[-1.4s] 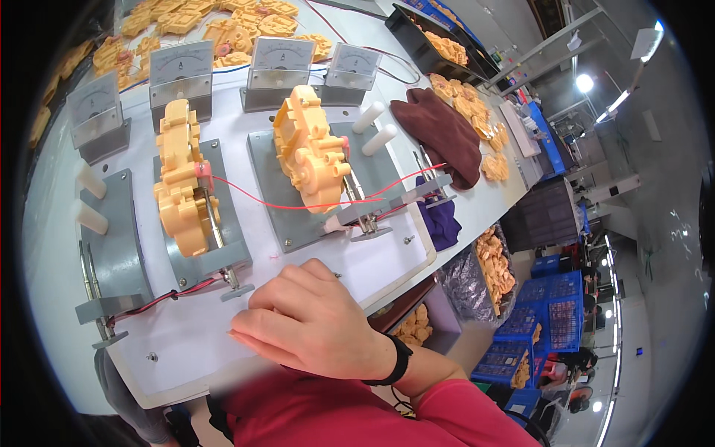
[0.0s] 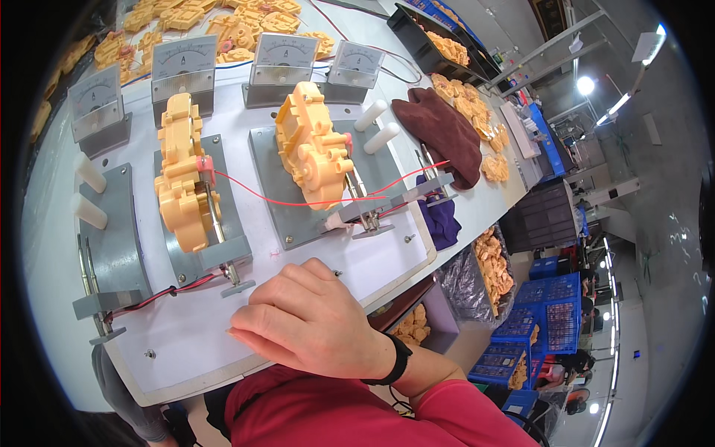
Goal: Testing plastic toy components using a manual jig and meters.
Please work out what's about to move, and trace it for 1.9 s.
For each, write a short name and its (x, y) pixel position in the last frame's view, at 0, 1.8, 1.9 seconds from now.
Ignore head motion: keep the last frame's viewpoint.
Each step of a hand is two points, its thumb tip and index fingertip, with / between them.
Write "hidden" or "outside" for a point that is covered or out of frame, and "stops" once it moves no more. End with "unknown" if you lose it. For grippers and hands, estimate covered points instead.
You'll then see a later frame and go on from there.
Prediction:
left hand: (190, 416)/(111, 333) (136, 364)/(113, 336) (136, 364)/(113, 336)

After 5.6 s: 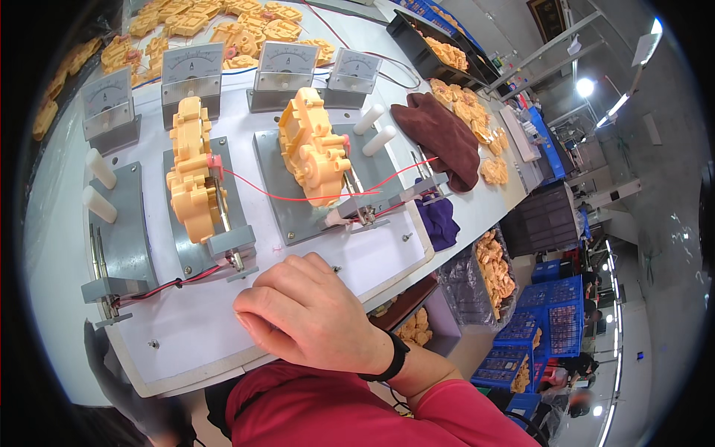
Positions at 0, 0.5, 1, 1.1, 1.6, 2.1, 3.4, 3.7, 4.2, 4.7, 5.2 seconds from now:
left hand: (134, 352)/(86, 321) (134, 353)/(87, 320) (132, 355)/(86, 321) (134, 353)/(90, 321) (140, 355)/(94, 323) (138, 356)/(92, 322) (137, 351)/(95, 318) (133, 343)/(94, 310) (113, 338)/(88, 303) (109, 348)/(96, 302) (91, 344)/(87, 306)

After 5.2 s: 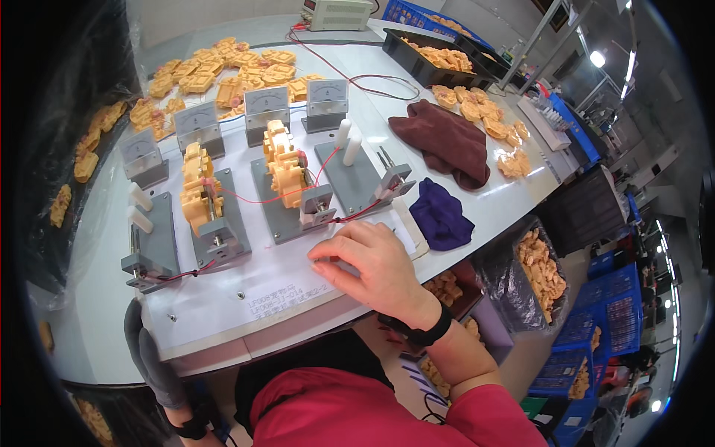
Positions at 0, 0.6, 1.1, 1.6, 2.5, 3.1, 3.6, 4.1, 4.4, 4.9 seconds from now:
left hand: (130, 337)/(130, 305) (143, 331)/(138, 300) unknown
right hand: (323, 266)/(324, 257) (324, 266)/(324, 259) (326, 267)/(325, 261) (330, 266)/(332, 258) (315, 260)/(319, 256) (307, 264)/(314, 257) (324, 238)/(340, 198) (312, 238)/(319, 215) (351, 208)/(350, 187) (349, 211)/(350, 187)

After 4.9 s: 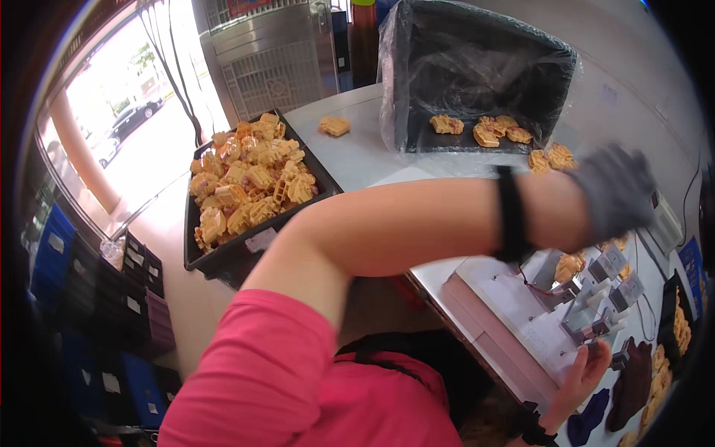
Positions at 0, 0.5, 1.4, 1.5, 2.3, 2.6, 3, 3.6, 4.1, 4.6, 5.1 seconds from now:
left hand: (606, 215)/(619, 211) (267, 154)/(276, 133) (451, 369)/(457, 381) (450, 367)/(455, 379) (462, 416)/(467, 417) outside (491, 446)/outside (492, 443)/(495, 446) (493, 439)/(497, 440) (494, 434)/(498, 439) (496, 430)/(501, 435)
right hand: (584, 351)/(597, 340) (584, 355)/(600, 341) (566, 390)/(577, 386) (566, 391)/(578, 387) outside outside outside outside stops

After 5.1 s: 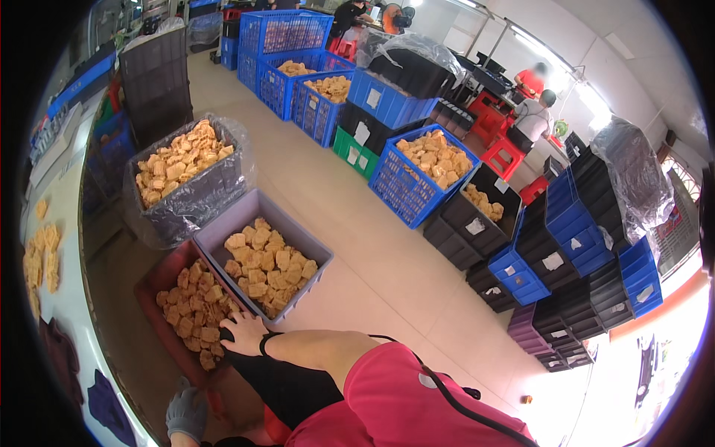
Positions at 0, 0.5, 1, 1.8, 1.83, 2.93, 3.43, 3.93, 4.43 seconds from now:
left hand: (202, 405)/(193, 392) (202, 405)/(193, 392) (202, 406)/(193, 392) (201, 401)/(195, 392) (201, 400)/(195, 392) (208, 400)/(203, 393) (210, 396)/(205, 388) (215, 391)/(207, 383) (213, 388)/(207, 378)
right hand: (228, 344)/(225, 325) (227, 344)/(225, 326) (227, 343)/(225, 325) (227, 343)/(225, 325) (227, 343)/(225, 326) (228, 342)/(227, 324) (238, 340)/(232, 319) (286, 369)/(271, 357) (286, 365)/(272, 355)

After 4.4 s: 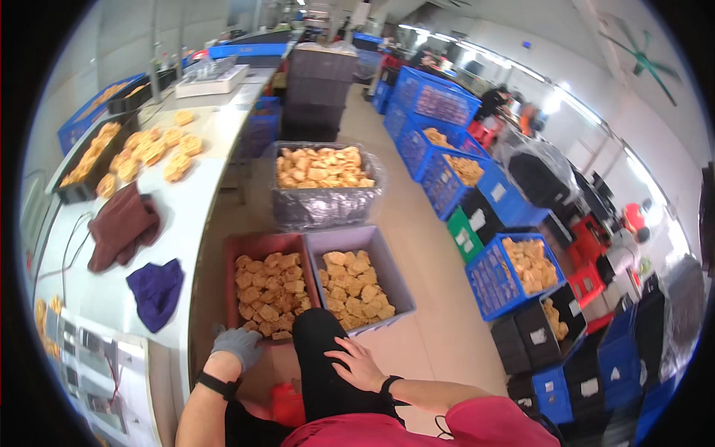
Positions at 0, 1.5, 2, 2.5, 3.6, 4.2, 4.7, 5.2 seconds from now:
left hand: (259, 348)/(257, 339) (244, 350)/(241, 339) (243, 350)/(240, 339) (243, 350)/(240, 339) (240, 345)/(237, 342) (246, 354)/(238, 349) stops

